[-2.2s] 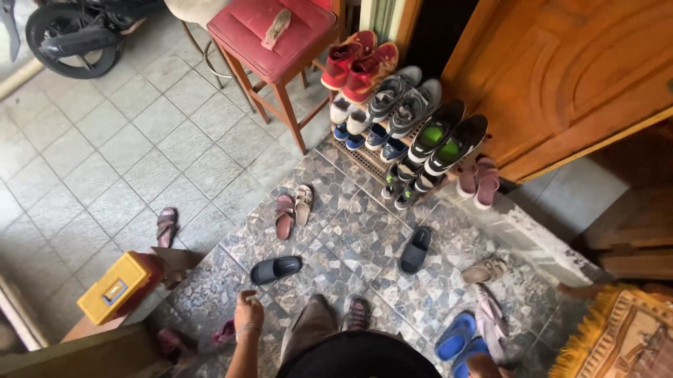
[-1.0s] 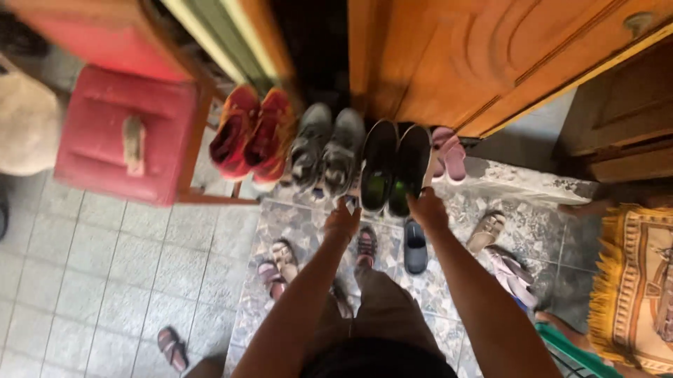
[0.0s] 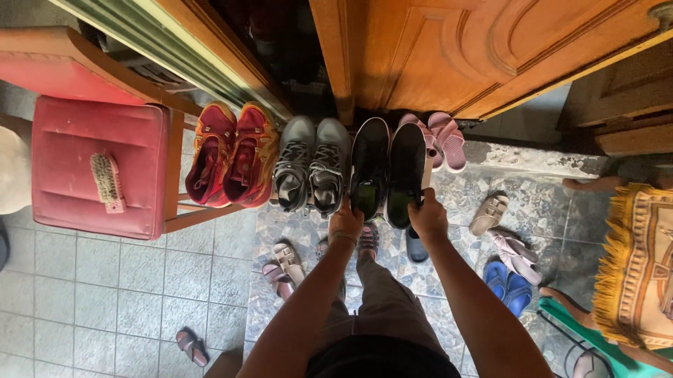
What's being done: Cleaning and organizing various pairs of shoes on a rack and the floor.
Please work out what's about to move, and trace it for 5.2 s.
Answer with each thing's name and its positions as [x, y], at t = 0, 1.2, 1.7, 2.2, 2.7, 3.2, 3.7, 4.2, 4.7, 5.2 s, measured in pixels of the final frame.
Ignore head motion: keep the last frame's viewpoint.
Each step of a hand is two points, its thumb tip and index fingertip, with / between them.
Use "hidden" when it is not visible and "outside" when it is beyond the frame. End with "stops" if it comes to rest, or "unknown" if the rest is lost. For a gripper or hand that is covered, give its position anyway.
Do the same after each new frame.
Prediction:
black sneaker with green insole: [369, 167] [430, 196] stops
black sneaker with green insole: [406, 174] [467, 203] stops
left hand: [356, 209]/[345, 194] [311, 275]/[313, 273] [332, 312]/[334, 304] [447, 339]/[450, 337] [473, 354]/[487, 345] outside outside outside outside outside
right hand: [411, 203]/[422, 193] outside outside outside outside outside outside outside outside outside

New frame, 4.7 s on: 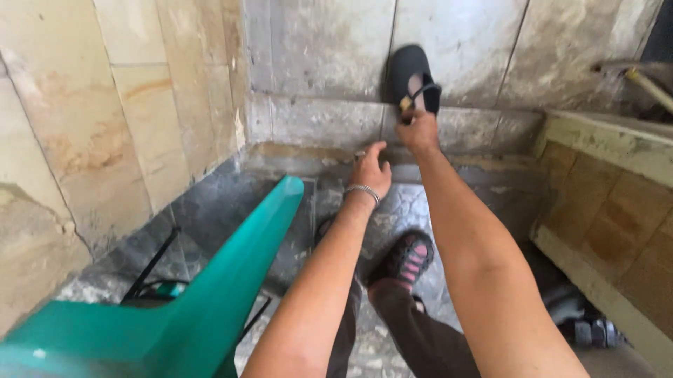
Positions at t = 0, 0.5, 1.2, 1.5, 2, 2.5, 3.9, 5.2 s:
black mule shoe with gold buckle: [413, 86] [353, 151] [300, 206] [308, 224] [277, 239] outside outside outside
black mule shoe with strap: [360, 215] [360, 215] [360, 215] [378, 224] [412, 326] outside outside outside
left hand: [388, 163]/[384, 142] [363, 188]/[337, 176] [291, 239]/[275, 226] [286, 261]/[277, 245] [245, 361]/[244, 331] outside outside outside
right hand: [397, 127]/[404, 115] [355, 216]/[354, 197] [363, 233]/[365, 239] [379, 236]/[377, 236] outside/[394, 374] outside outside outside

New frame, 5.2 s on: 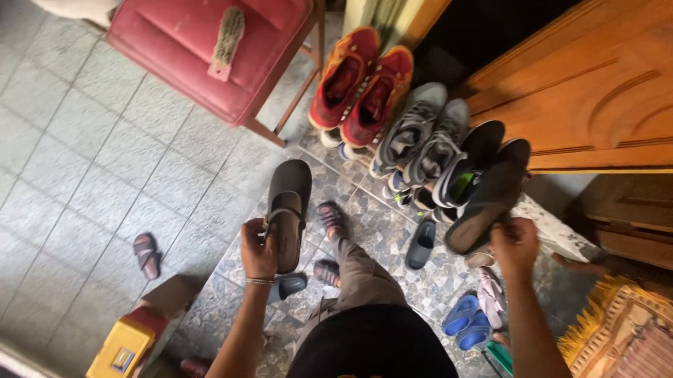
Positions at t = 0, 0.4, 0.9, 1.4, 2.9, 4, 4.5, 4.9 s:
black mule shoe with gold buckle: [287, 214] [247, 251] [177, 271] [166, 255] [138, 279] [108, 345] [101, 354] [98, 350]
black mule shoe with strap: [487, 205] [264, 219] [90, 148] [42, 119] outside stops
pink scrub brush: [226, 43] [226, 43] [226, 43] [226, 43] [223, 190] [127, 258] [112, 303] [107, 285]
left hand: [273, 229]/[264, 225] [236, 267]/[227, 265] [176, 293]/[168, 297] [164, 272]/[156, 276] [147, 304]/[138, 316] [125, 358]/[112, 371] [112, 358]/[100, 372] [113, 375]/[102, 377]
right hand: [499, 227]/[509, 223] [321, 207]/[328, 199] [159, 142]/[164, 133] [104, 116]/[109, 109] [205, 213]/[194, 197] [89, 304]/[77, 299] [89, 334]/[61, 342] [70, 328]/[40, 333]

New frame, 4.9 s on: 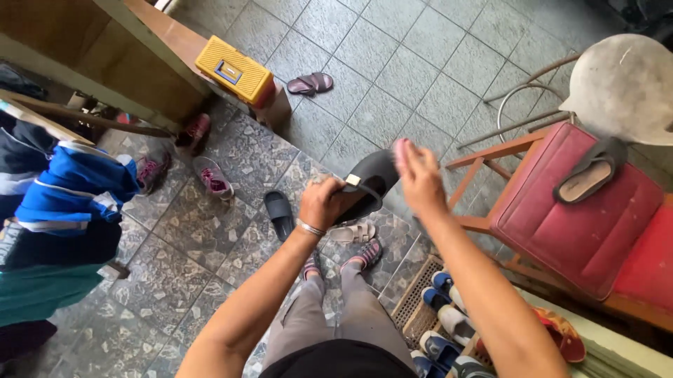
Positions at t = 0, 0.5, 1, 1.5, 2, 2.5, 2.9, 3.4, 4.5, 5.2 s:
black mule shoe with gold buckle: [367, 185] [363, 194] [363, 200] [362, 193] [354, 160] [349, 179] [350, 201] [357, 193] [463, 217] [557, 187]
black mule shoe with strap: [590, 171] [590, 171] [590, 171] [590, 171] [590, 171] [590, 171] [590, 171] [590, 171] [590, 171] outside
pink scrub brush: [404, 163] [401, 171] [421, 170] [411, 177] [354, 220] [369, 205] [375, 171] [387, 191] [603, 224] [650, 252]
left hand: [339, 194]/[342, 189] [330, 198]/[332, 190] [341, 202]/[332, 202] [344, 204]/[336, 205] [341, 177]/[334, 182] [329, 189]/[322, 193] [325, 207]/[326, 200] [344, 202]/[338, 198] [428, 215]/[426, 209] [525, 197]/[521, 187]
right hand: [396, 168]/[399, 146] [413, 174]/[413, 151] [410, 179]/[415, 154] [404, 189]/[412, 165] [362, 224]/[364, 199] [368, 229]/[358, 210] [389, 188]/[389, 161] [396, 195]/[399, 178] [593, 214]/[592, 221] [610, 240]/[657, 255]

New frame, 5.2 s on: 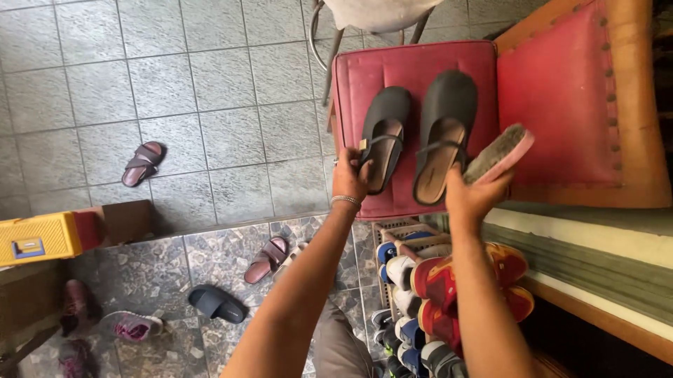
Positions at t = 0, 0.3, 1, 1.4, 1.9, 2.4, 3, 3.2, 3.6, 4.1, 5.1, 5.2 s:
black mule shoe with gold buckle: [383, 139] [382, 148] [380, 174] stops
black mule shoe with strap: [445, 136] [410, 162] [197, 275] [121, 332] [96, 342] [80, 324] [59, 323] [69, 333] [87, 309] [102, 323] [144, 308] [146, 303]
pink scrub brush: [498, 155] [464, 192] [238, 296] [111, 324] [51, 353] outside outside outside [42, 330] outside outside outside
left hand: [365, 163]/[355, 155] [373, 197]/[373, 200] [251, 253]/[236, 242] [201, 288]/[175, 270] [181, 303]/[167, 279] [160, 297]/[165, 291] [158, 293]/[165, 286] [162, 291]/[162, 281] [163, 291]/[169, 282] [160, 296]/[147, 268] [128, 274]/[151, 267] [123, 280]/[159, 262]
right hand: [457, 166]/[504, 158] [423, 195]/[466, 188] [258, 292]/[275, 262] [187, 286]/[167, 254] [152, 300]/[117, 279] [102, 320]/[79, 291] [86, 331]/[60, 302] [45, 360]/[6, 340] [151, 282]/[120, 268] [141, 314]/[100, 305] outside/[122, 360] [130, 345]/[107, 325]

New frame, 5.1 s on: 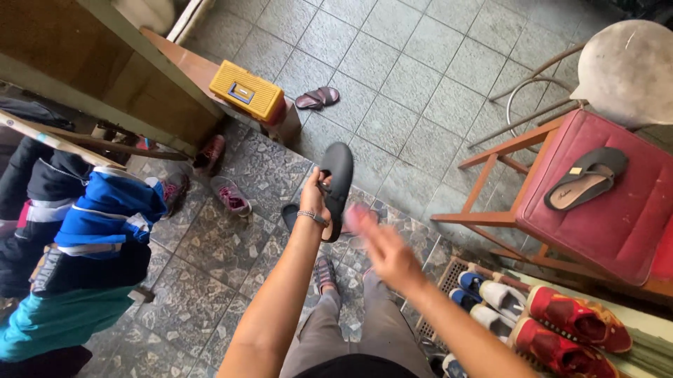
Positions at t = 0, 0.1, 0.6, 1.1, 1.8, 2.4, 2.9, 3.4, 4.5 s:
black mule shoe with gold buckle: [586, 178] [586, 178] [586, 178] [586, 178] [586, 178] [589, 193] [626, 209] [501, 366] [445, 369]
black mule shoe with strap: [334, 190] [345, 186] [362, 194] [425, 214] [626, 230] [639, 218] [656, 229] outside outside
pink scrub brush: [361, 220] [381, 176] [417, 162] [596, 210] outside outside outside hidden hidden
left hand: [315, 163]/[327, 168] [319, 164]/[335, 167] [351, 179]/[362, 197] [419, 198]/[422, 207] [644, 221]/[626, 218] [548, 211]/[548, 202] [536, 216]/[538, 205] [459, 344]/[478, 327] [424, 362]/[443, 348]
right hand: [366, 230]/[365, 205] [375, 198]/[377, 173] [411, 183]/[417, 160] [594, 216]/[580, 216] [600, 260]/[627, 258] [617, 236]/[647, 238] [615, 231]/[623, 236] outside [421, 368]/outside

